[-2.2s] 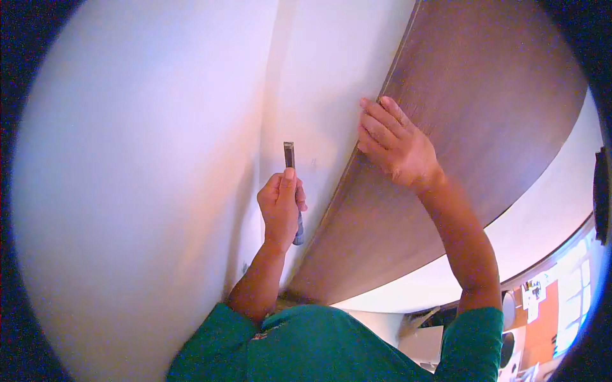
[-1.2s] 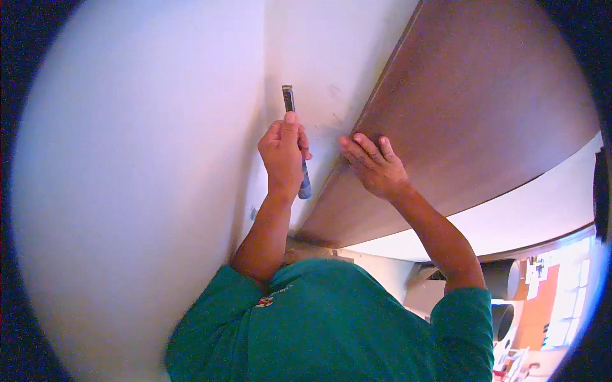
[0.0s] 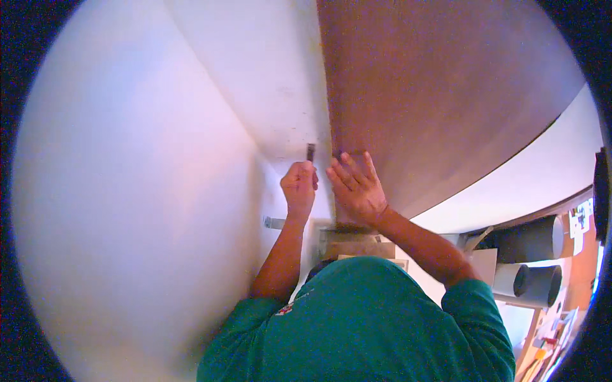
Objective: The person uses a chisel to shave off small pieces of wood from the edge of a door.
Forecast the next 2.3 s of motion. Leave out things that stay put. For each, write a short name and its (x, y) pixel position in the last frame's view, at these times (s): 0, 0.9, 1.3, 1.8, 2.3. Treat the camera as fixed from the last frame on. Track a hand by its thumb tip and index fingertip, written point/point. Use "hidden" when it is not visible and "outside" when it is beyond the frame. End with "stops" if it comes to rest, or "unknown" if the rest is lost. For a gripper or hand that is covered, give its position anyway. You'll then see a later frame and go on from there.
chisel with dark blue-grey handle: (308, 174) (319, 165) (318, 166) (333, 171) (426, 196)
left hand: (307, 162)/(313, 172) (317, 161)/(317, 168) (314, 161)/(320, 165) (334, 169)/(337, 174) (398, 213)/(394, 204)
right hand: (339, 190)/(331, 174) (322, 158)/(336, 171) (322, 159)/(333, 170) (340, 168)/(343, 173) (457, 188)/(451, 191)

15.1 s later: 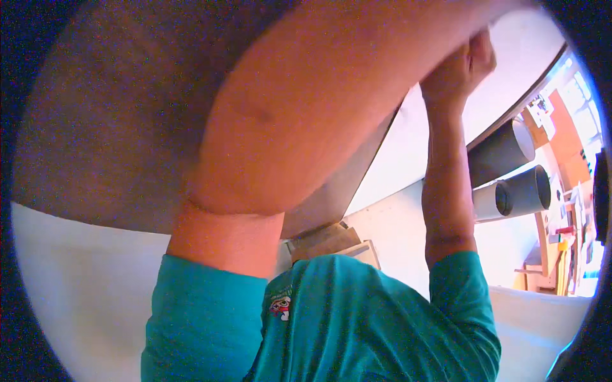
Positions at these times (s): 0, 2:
right hand: (464, 21)/(452, 17) (476, 31)/(461, 35)

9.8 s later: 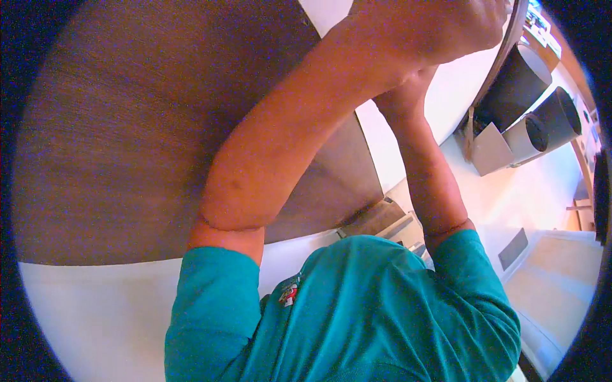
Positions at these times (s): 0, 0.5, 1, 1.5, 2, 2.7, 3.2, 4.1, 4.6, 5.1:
left hand: (517, 9)/(493, 16) (506, 11)/(486, 21) (505, 21)/(487, 33) (487, 14)/(468, 22) (504, 22)/(483, 26) (462, 60)/(447, 59) (502, 42)/(483, 53) (476, 35)/(461, 43) (457, 78)/(444, 76) (475, 44)/(459, 53)
right hand: (360, 46)/(400, 22) (359, 59)/(393, 31) (360, 57)/(390, 38) (360, 45)/(372, 50) (354, 60)/(388, 35) (365, 66)/(372, 67) (358, 71)/(379, 55) (365, 63)/(385, 46) (373, 75)/(382, 71) (350, 67)/(372, 56)

